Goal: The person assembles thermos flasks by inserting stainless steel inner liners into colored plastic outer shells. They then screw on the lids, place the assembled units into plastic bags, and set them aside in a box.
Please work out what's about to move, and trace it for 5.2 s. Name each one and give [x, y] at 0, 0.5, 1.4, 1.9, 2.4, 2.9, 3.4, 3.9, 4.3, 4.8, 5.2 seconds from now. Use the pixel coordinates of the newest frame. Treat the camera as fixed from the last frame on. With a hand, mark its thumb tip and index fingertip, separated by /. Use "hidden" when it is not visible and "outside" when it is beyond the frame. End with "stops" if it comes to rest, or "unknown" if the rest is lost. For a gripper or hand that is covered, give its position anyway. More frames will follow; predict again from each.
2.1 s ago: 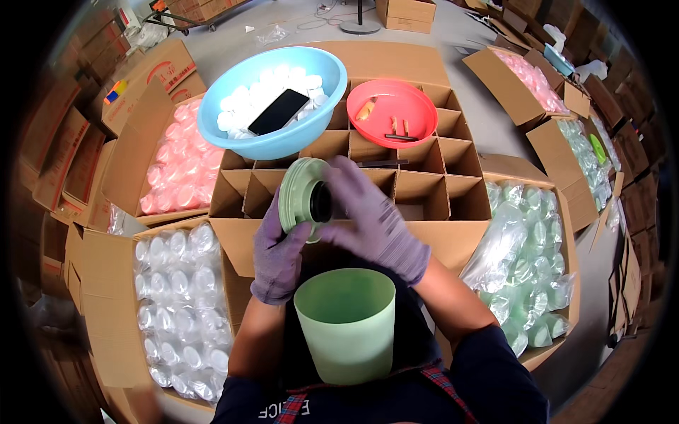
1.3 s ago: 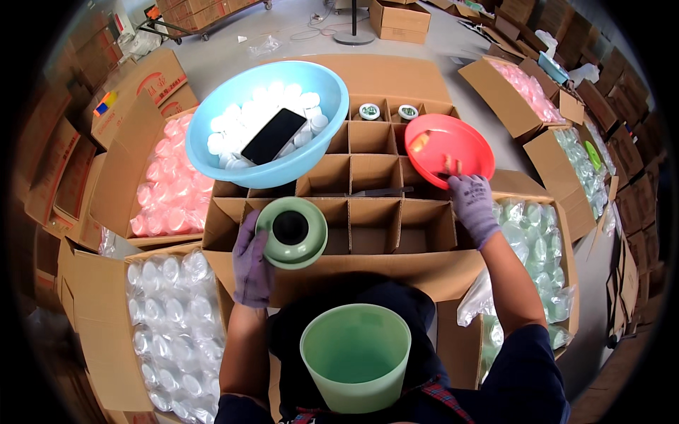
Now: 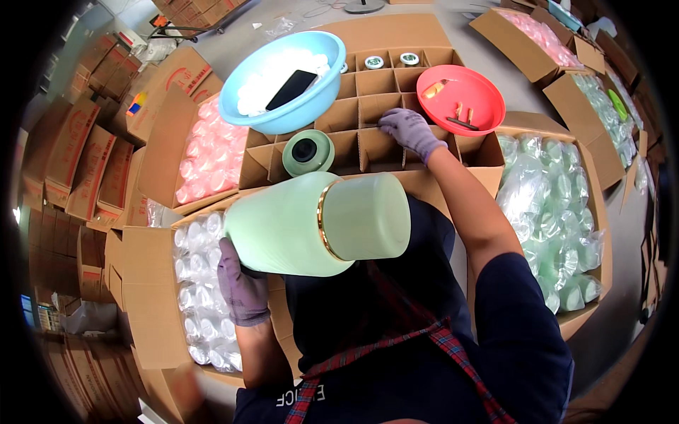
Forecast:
green thermos shell: [284, 225] [275, 253] [343, 338] [369, 337] [379, 343] [372, 341] [353, 343] [357, 358] [359, 349] [354, 351] [373, 329]
green cup lid: [366, 216] [412, 194] [449, 82] stops
thin metal blade: [382, 128] [388, 166] [402, 312] [435, 331] [441, 324] [441, 324] [441, 323] [442, 323] [416, 315] [423, 280] [450, 392]
left hand: [219, 241]/[241, 222] [223, 278]/[226, 265] [317, 394]/[333, 275] [344, 364]/[374, 282] [361, 378]/[380, 297] [364, 364]/[378, 292] [370, 321]/[388, 295] [370, 337]/[403, 320] [346, 330]/[382, 299] [319, 330]/[392, 318] [334, 287]/[334, 263]
right hand: [380, 123]/[379, 117] [419, 232]/[429, 156] [398, 337]/[379, 299] [453, 331]/[455, 312] [458, 324]/[463, 314] [453, 310]/[452, 300] [421, 307]/[421, 294] [447, 336]/[446, 302] [395, 333]/[413, 321] [415, 301]/[401, 276] [430, 363]/[402, 354]

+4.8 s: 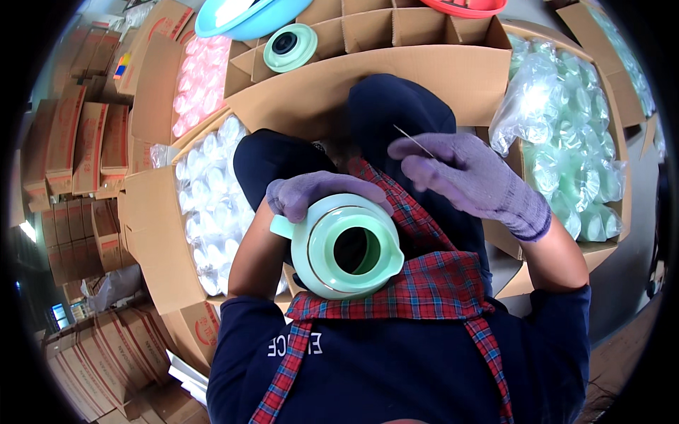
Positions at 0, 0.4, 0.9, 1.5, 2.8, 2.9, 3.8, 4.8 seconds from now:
green thermos shell: [343, 246] [347, 219] [340, 124] [290, 50] [364, 161] [375, 179] [457, 183] [306, 159]
thin metal blade: [415, 142] [451, 300] outside hidden outside stops
shiny silver inner liner: hidden outside outside hidden [411, 61] [447, 110] [447, 186] [310, 138]
left hand: [291, 212]/[386, 202] [319, 170]/[323, 149] [312, 119]/[319, 127] [295, 87]/[309, 77] [354, 213]/[302, 121] [342, 233]/[296, 152] [441, 252]/[398, 104] [283, 53]/[264, 69]
right hand: [407, 172]/[393, 147] [425, 253]/[379, 228] [458, 1]/outside outside [453, 66]/[415, 8] [484, 125]/[448, 57] [471, 180]/[475, 151] [326, 138]/[349, 137]

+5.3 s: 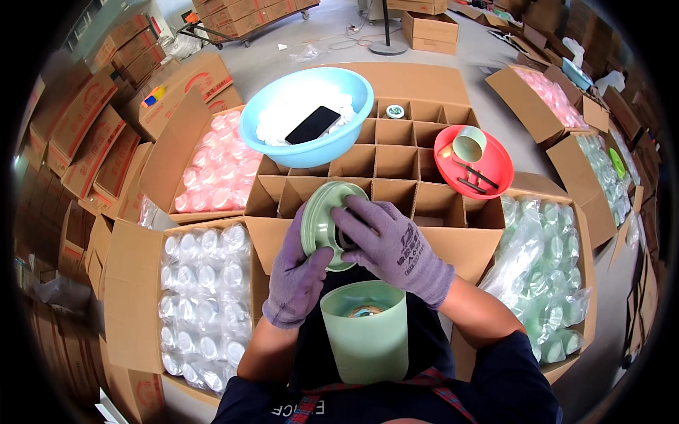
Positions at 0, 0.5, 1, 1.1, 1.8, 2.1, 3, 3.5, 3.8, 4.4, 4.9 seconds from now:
green thermos shell: [365, 331] [365, 331] [365, 331] [365, 331] [371, 326] [362, 331] [358, 375] [377, 359] [376, 349] [378, 345] [367, 371]
green base cap with black plug: [334, 225] [360, 298] [361, 297] [360, 301] [360, 296] [362, 298] [361, 382] [400, 350] [386, 336] [393, 338] [395, 371]
two-pronged wrench: [471, 182] [471, 182] [471, 182] [471, 182] [471, 182] [471, 182] [471, 182] [471, 182] [463, 180] [499, 185] [408, 369]
left hand: [335, 250]/[314, 196] [325, 326]/[351, 288] [326, 317]/[350, 303] [325, 306]/[350, 295] [311, 289]/[324, 265] [315, 284]/[328, 269] [350, 311]/[364, 292] [359, 373]/[337, 362] [347, 364]/[331, 359] [340, 338]/[338, 333] [343, 355]/[345, 347]
right hand: [349, 252]/[336, 206] [396, 293]/[377, 270] [399, 302]/[378, 294] [402, 319]/[375, 298] [401, 348]/[379, 295] [387, 401]/[366, 339] [373, 388]/[366, 380] [399, 360]/[405, 343] [463, 176]/[467, 172] [506, 182]/[495, 187] [427, 380]/[421, 369]

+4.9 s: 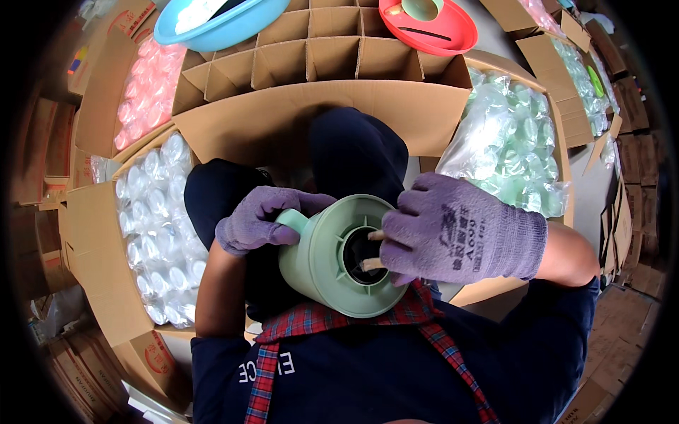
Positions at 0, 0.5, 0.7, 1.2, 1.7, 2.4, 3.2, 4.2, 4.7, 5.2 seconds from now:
green thermos shell: [324, 260] [322, 257] [332, 259] [331, 248] [301, 202] [331, 200] [328, 212] [329, 209] [324, 220] [318, 241]
green base cap with black plug: [362, 255] [365, 257] [376, 254] [353, 232] [281, 150] hidden hidden hidden hidden hidden
green cup lid: [422, 7] [422, 7] [422, 7] [422, 7] [422, 7] [422, 7] [422, 7] outside [326, 155] [342, 200]
two-pronged wrench: [377, 251] hidden hidden hidden [440, 45] [437, 40] stops
white stopper: hidden hidden hidden hidden hidden hidden [288, 112] [337, 165] hidden hidden
left hand: [293, 242]/[297, 232] [303, 241]/[320, 225] [324, 257]/[320, 231] [311, 266]/[286, 257] [265, 248]/[271, 234] [285, 214]/[286, 220] [278, 230]/[282, 232] [287, 224]/[287, 225] [286, 224]/[287, 220] [272, 240]/[283, 221]
right hand: [403, 266]/[393, 251] [405, 261]/[386, 250] [394, 268]/[398, 252] [428, 197]/[451, 183] [429, 35]/[443, 37] outside/[269, 1] [305, 98]/[260, 92] outside [346, 197]/[340, 136] [364, 255]/[325, 215]

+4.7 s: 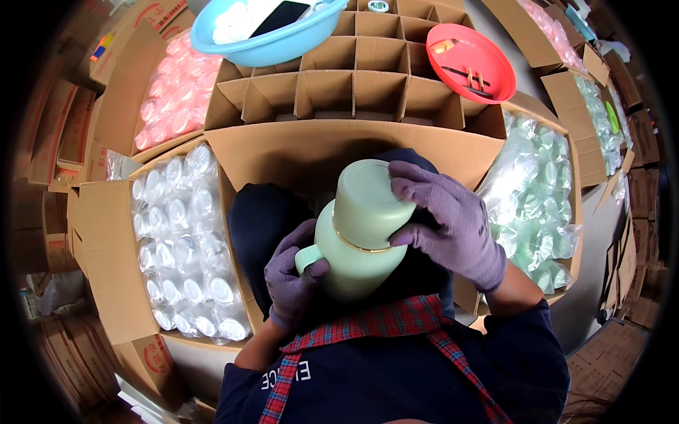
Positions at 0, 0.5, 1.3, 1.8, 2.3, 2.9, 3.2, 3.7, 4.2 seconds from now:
green thermos shell: [355, 258] [348, 277] [314, 300] [326, 272] [343, 294] [356, 275] stops
green cup lid: [372, 201] [390, 252] [364, 292] [326, 196] [338, 197] [355, 200] stops
clear plastic bag: hidden hidden [542, 272] [527, 244] [501, 262] [369, 6] [295, 89] [245, 153] [348, 149]
left hand: [328, 266]/[323, 257] [309, 277]/[316, 255] [281, 280]/[283, 274] [298, 317]/[302, 283] [387, 241]/[374, 163] [258, 105]/[264, 57] [267, 125]/[252, 100] [245, 131]/[240, 119] [294, 168]/[286, 149]
right hand: [393, 250]/[396, 193] [408, 308]/[384, 275] [375, 345]/[380, 313] [488, 236]/[507, 224] [358, 64]/[371, 53] [368, 86]/[377, 66] [383, 90]/[396, 82] [389, 163]/[391, 113] [390, 154]/[391, 127]

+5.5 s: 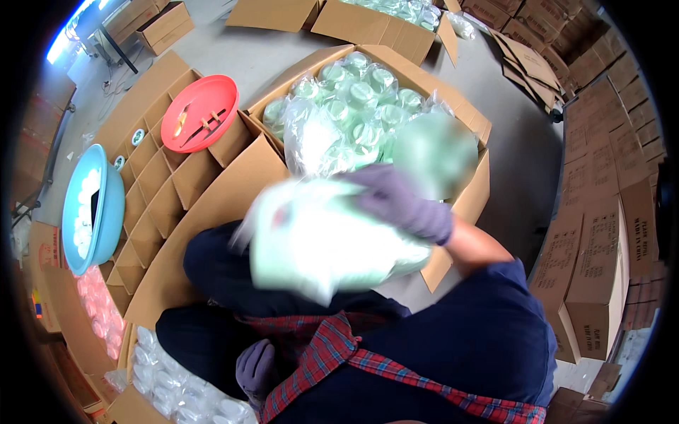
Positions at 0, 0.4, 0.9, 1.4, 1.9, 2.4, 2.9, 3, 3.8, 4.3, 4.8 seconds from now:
green thermos shell: [324, 238] [425, 174] [428, 159] [418, 160] [420, 143] [417, 143] hidden hidden hidden hidden hidden
clear plastic bag: [324, 235] [425, 174] [428, 155] [421, 154] [423, 140] [419, 138] hidden hidden hidden hidden hidden
green thermos shell with cup lid: [387, 195] [387, 195] [387, 195] [387, 195] [387, 195] [384, 202] [383, 160] [310, 180] [180, 296] [179, 283] [179, 283]
green base cap with black plug: hidden hidden hidden hidden hidden hidden [334, 154] [262, 167] [178, 266] [138, 224] [139, 218]
left hand: [274, 346]/[271, 336] [245, 320]/[242, 307] [217, 324]/[211, 307] [215, 312]/[211, 297] [214, 302]/[213, 289] [215, 314]/[211, 299] [224, 315]/[210, 294] [222, 304]/[184, 270] [158, 296]/[150, 274] [139, 238]/[137, 220] [148, 229]/[132, 217]
right hand: [381, 209]/[372, 188] [416, 162]/[416, 156] [407, 184]/[406, 183] [410, 167]/[413, 165] [409, 165]/[414, 159] [380, 179]/[384, 179] [421, 122]/[416, 117] [368, 129]/[359, 117] [207, 250]/[198, 217] [157, 225]/[131, 206] [147, 216]/[143, 197]

